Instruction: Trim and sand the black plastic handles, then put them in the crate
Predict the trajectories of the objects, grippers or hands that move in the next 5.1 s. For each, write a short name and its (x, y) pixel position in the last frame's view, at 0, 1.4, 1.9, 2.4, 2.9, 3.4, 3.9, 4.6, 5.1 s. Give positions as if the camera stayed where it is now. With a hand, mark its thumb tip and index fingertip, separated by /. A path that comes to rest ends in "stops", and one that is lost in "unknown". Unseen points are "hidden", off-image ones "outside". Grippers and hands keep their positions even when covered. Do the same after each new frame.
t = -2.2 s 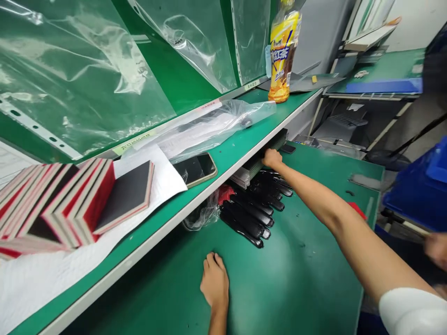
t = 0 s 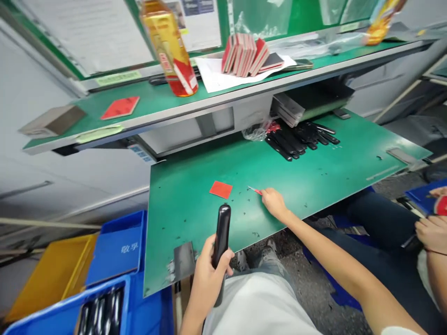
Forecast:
black plastic handle: (221, 249) (231, 253) (213, 227) (213, 229) (210, 223) (207, 223) (207, 226) (211, 251) (216, 254)
red-handled craft knife: (259, 192) hidden (253, 270) (249, 286) (250, 271) (250, 262) (257, 272) (253, 292) (270, 278)
left hand: (229, 246)/(222, 236) (229, 252)/(245, 244) (210, 232)/(221, 215) (201, 220)/(217, 210) (201, 217)/(215, 210) (196, 218)/(224, 221) (200, 216)/(212, 222) (227, 271)/(226, 255) (232, 278)/(236, 272)

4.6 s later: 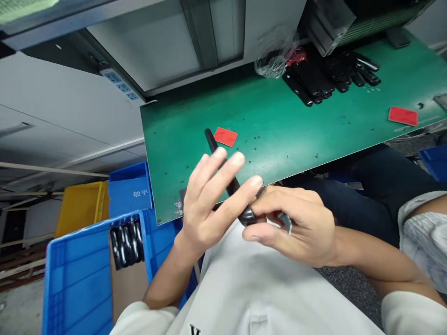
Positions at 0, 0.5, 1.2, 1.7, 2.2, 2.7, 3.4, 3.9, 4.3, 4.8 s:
black plastic handle: (230, 179) (235, 184) (246, 193) (258, 214) (265, 219) (268, 223) (291, 235) (289, 235) (280, 236) (271, 260)
red-handled craft knife: (286, 221) (306, 210) (319, 213) (328, 223) (330, 221) (335, 224) (336, 210) (334, 215) (334, 218) (323, 206)
left hand: (248, 202)/(253, 180) (255, 209)/(263, 202) (261, 221)/(271, 206) (273, 233)/(287, 212) (279, 241)/(296, 220) (276, 238)/(293, 214) (275, 245)/(297, 197) (279, 247)/(296, 200) (274, 235)/(285, 196) (264, 217)/(276, 186)
right hand: (252, 236)/(257, 220) (261, 273)/(271, 221) (257, 256)/(289, 232) (266, 267)/(298, 242) (278, 285)/(296, 237) (282, 281)/(305, 244) (309, 294)/(308, 231) (298, 277)/(311, 234) (282, 264)/(307, 238) (274, 270)/(295, 222)

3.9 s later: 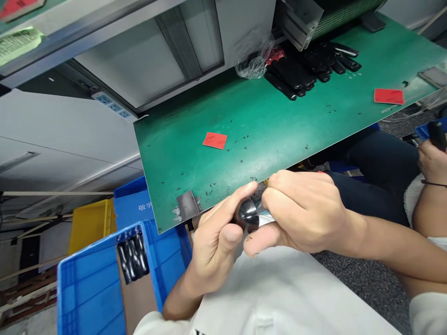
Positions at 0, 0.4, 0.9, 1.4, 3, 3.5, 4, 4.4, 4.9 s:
black plastic handle: (246, 218) (243, 221) (237, 245) (238, 245) hidden (216, 186) (202, 164) (201, 174) (206, 181)
red-handled craft knife: (289, 195) (291, 198) (283, 189) (288, 194) (265, 214) (260, 221) (249, 216) (263, 224) (274, 206)
left hand: (237, 230)/(253, 186) (236, 221)/(249, 184) (230, 206)/(243, 177) (230, 204)/(244, 175) unknown
right hand: (248, 252)/(277, 217) (240, 244)/(274, 222) (236, 251)/(265, 209) (234, 238)/(268, 211) (224, 250)/(253, 233) (221, 266)/(247, 244) (225, 216)/(231, 212) (242, 208)/(236, 205) (234, 248)/(256, 220)

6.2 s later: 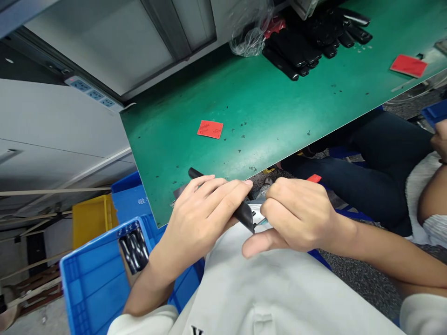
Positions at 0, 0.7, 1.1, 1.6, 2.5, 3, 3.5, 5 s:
black plastic handle: (225, 199) (236, 211) (241, 212) (244, 210) (245, 215) (248, 218) (246, 217) (233, 224)
red-handled craft knife: (288, 200) (297, 201) (295, 203) (276, 205) (296, 194) (299, 196) (297, 195) (280, 171)
left hand: (239, 210)/(250, 186) (246, 223)/(250, 195) (252, 223)/(253, 195) (255, 220)/(255, 193) (251, 242)/(257, 190) (256, 243)/(261, 196) (255, 234)/(261, 192) (229, 190)/(239, 165)
right hand: (243, 256)/(270, 220) (244, 250)/(274, 221) (243, 245)/(276, 226) (253, 247)/(271, 218) (256, 249)/(282, 214) (254, 225)/(284, 215) (252, 226)/(284, 216) (235, 224)/(260, 188)

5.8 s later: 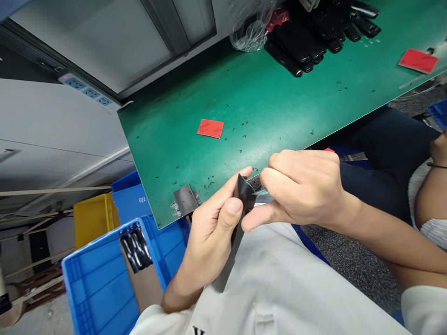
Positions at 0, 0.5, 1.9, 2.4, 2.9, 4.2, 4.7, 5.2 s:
black plastic handle: (237, 233) (236, 226) hidden hidden hidden (208, 187) (218, 196) (204, 193)
red-handled craft knife: (292, 172) (292, 176) (271, 201) (267, 210) (265, 216) (262, 216) (249, 185) (258, 179)
left hand: (234, 197)/(247, 173) (235, 188)/(244, 165) unknown
right hand: (235, 220)/(273, 191) (234, 213)/(274, 197) (224, 243)/(256, 218) (222, 250)/(255, 228) (222, 257)/(254, 237) (225, 241)/(252, 238) (219, 191)/(228, 188) (237, 187)/(234, 164)

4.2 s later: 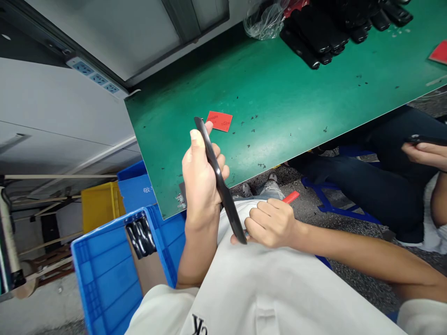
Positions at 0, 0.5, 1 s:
black plastic handle: (220, 181) (233, 191) (217, 187)
red-handled craft knife: (272, 214) (267, 181) (274, 176)
left hand: (199, 122)/(218, 125) (222, 139)/(232, 128) (172, 130)/(192, 144)
right hand: (234, 237)/(261, 235) (235, 186)/(243, 184) (251, 183)/(248, 158)

